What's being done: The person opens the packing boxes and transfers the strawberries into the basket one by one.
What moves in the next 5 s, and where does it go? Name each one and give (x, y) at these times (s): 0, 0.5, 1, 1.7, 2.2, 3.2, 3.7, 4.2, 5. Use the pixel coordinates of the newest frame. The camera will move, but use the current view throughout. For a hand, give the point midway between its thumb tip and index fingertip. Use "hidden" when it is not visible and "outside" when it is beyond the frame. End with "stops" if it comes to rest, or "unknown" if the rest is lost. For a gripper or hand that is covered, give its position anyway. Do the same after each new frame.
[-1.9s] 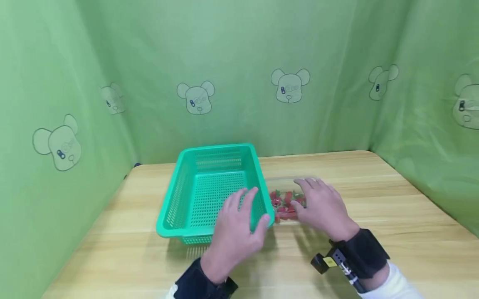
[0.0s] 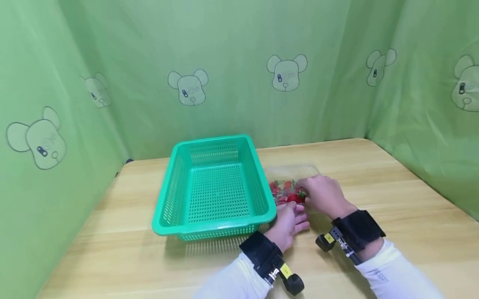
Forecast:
left hand: (308, 202) (308, 201) (309, 204) (312, 203) (310, 202) (316, 225) (275, 214) (202, 188) (181, 197)
right hand: (312, 193) (311, 190) (315, 178) (317, 145) (321, 148) (316, 168) (309, 187) (306, 197) (303, 199)

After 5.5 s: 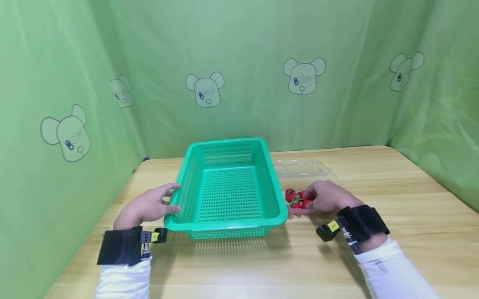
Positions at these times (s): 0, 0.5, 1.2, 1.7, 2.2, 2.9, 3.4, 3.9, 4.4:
red strawberry: (307, 203) (306, 204) (308, 199) (306, 196) (305, 192) (300, 186) (296, 182) (288, 178) (281, 178)
right hand: (315, 205) (316, 204) (317, 196) (316, 191) (314, 187) (310, 181) (305, 177) (298, 175) (291, 174)

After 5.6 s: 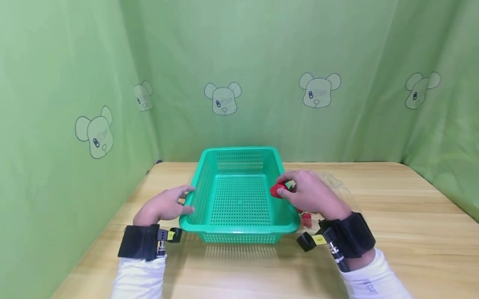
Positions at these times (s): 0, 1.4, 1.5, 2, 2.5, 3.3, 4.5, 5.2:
red strawberry: (278, 190) (266, 222) stops
right hand: (288, 188) (282, 196) (283, 195) (301, 184) (312, 188) (317, 206) (314, 219) (321, 218)

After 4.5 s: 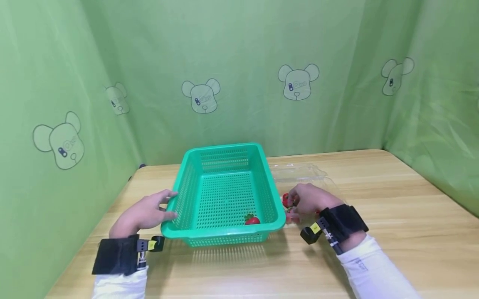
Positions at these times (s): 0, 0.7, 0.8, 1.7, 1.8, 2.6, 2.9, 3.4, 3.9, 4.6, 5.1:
red strawberry: hidden (294, 210) (294, 210) (297, 208) (297, 208) (296, 205) (297, 202) (295, 200) (295, 197) (294, 195) (292, 191)
right hand: (301, 212) (307, 212) (307, 211) (305, 205) (304, 205) (303, 199) (303, 197) (303, 193) (303, 191) (302, 189) (301, 187)

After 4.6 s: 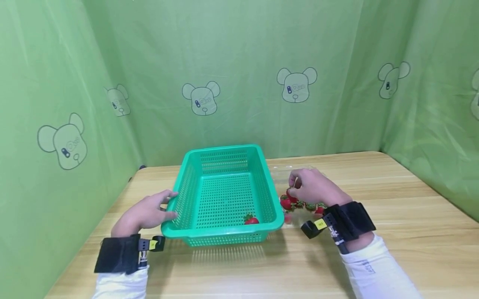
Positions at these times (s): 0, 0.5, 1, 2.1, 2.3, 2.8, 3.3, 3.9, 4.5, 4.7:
red strawberry: (293, 195) (291, 192) (289, 190) (285, 188) (285, 188) (282, 189) (279, 189) (274, 191) (268, 194) (266, 196)
right hand: (301, 190) (299, 188) (298, 186) (294, 184) (294, 184) (291, 185) (288, 185) (282, 188) (277, 192) (275, 192)

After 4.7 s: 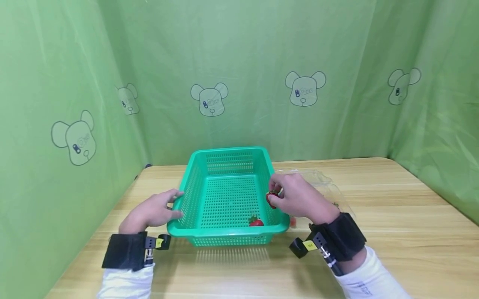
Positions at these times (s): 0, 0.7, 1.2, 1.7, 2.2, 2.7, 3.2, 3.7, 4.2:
red strawberry: (272, 199) (247, 218) stops
right hand: (282, 195) (289, 190) (297, 189) (302, 196) (302, 203) stops

